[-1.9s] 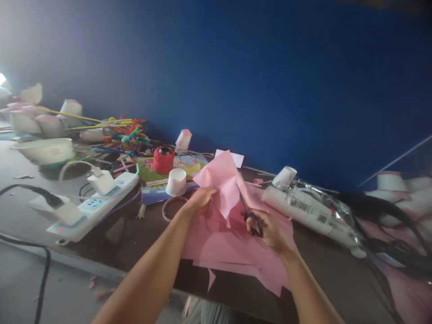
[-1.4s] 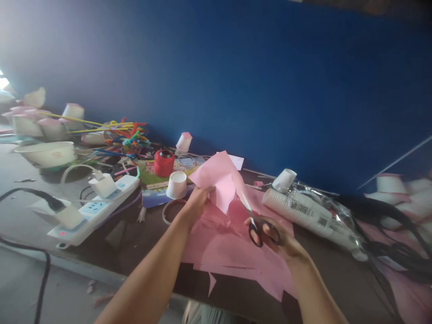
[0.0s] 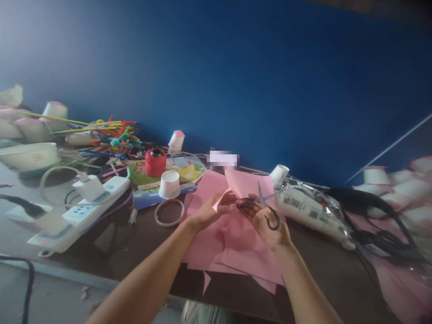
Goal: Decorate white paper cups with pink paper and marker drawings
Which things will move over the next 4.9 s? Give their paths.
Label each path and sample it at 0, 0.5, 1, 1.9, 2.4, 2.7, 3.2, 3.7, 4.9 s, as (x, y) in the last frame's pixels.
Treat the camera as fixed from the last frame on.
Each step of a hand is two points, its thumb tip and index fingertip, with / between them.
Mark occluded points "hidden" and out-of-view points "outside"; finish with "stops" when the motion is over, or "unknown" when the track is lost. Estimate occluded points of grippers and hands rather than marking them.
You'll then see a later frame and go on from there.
black-handled scissors: (262, 204) (245, 212) (244, 214) (243, 217) (240, 216) (239, 211) stops
pink paper piece: (244, 189) (229, 221) (232, 207) (238, 183) (239, 179) (240, 178) stops
left hand: (235, 207)/(236, 196) (220, 191)/(221, 199) unknown
right hand: (265, 207)/(250, 196) (252, 221)/(236, 211) (246, 218)/(235, 218) (245, 217)/(234, 220) (239, 215)/(231, 218) (236, 211)/(230, 212) (235, 209)/(233, 220) stops

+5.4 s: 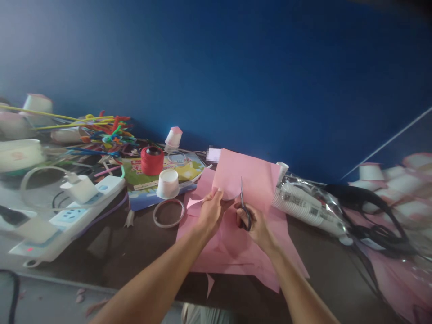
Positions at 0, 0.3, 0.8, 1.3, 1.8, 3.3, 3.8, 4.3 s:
left hand: (226, 186)/(227, 188) (225, 186)/(224, 188) (223, 185)/(223, 184) (220, 185)/(221, 184) (219, 184)/(221, 184) (215, 180)/(215, 176) (218, 182)/(218, 175) (221, 188)/(220, 183)
right hand: (237, 208)/(235, 211) (236, 210)/(234, 211) (235, 211)/(234, 215) (234, 212)/(233, 213) (234, 213)/(234, 215) (230, 219)/(232, 217) stops

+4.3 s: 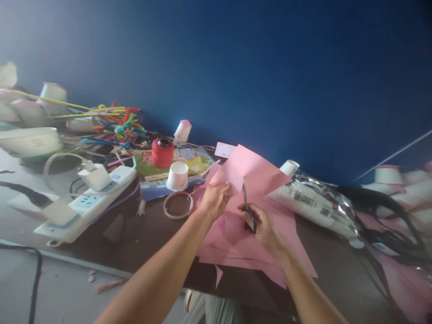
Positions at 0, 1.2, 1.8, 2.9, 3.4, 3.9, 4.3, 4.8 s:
pink paper piece: (248, 175) (246, 178) (245, 179) (239, 182) (238, 183) (236, 183) stops
left hand: (231, 182)/(230, 177) (234, 186)/(232, 187) (232, 185)/(231, 183) (226, 187)/(224, 185) (228, 189)/(229, 186) (227, 189)/(228, 186) (229, 192)/(231, 186) (228, 193)/(230, 186)
right hand: (240, 212)/(239, 211) (243, 210)/(241, 210) (243, 211)/(241, 211) (242, 217)/(241, 216) (243, 217)/(242, 215) (242, 219)/(242, 218) (244, 218)/(243, 219) (245, 221)/(246, 223)

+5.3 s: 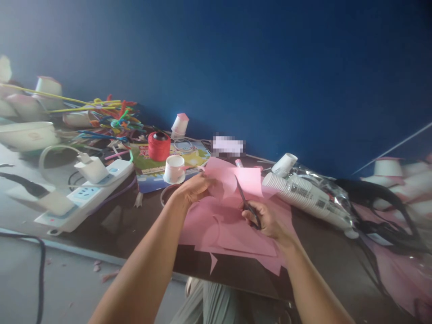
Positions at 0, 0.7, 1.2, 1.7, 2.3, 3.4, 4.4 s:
pink paper piece: (229, 178) (234, 170) (229, 172) (229, 172) (230, 173) (228, 171) (227, 168)
left hand: (222, 182)/(221, 179) (235, 177)/(233, 181) (232, 175)/(230, 186) (235, 178)/(232, 188) (235, 182)/(234, 188) stops
right hand: (242, 212)/(243, 214) (238, 201)/(237, 202) (234, 206)/(233, 205) (234, 206)/(234, 204) (234, 206)/(234, 200) (238, 205)/(237, 204) (239, 207)/(237, 205)

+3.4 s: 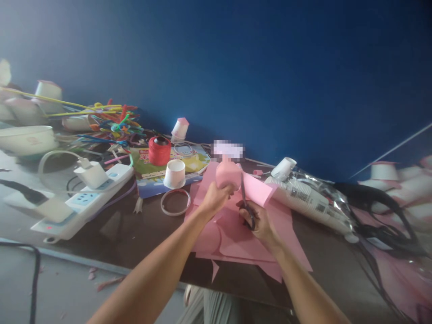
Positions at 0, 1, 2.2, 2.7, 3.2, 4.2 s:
left hand: (235, 185)/(235, 191) (235, 186)/(233, 193) (237, 192)/(229, 200) (239, 192)/(232, 200) (238, 192)/(232, 200) (234, 189)/(232, 197)

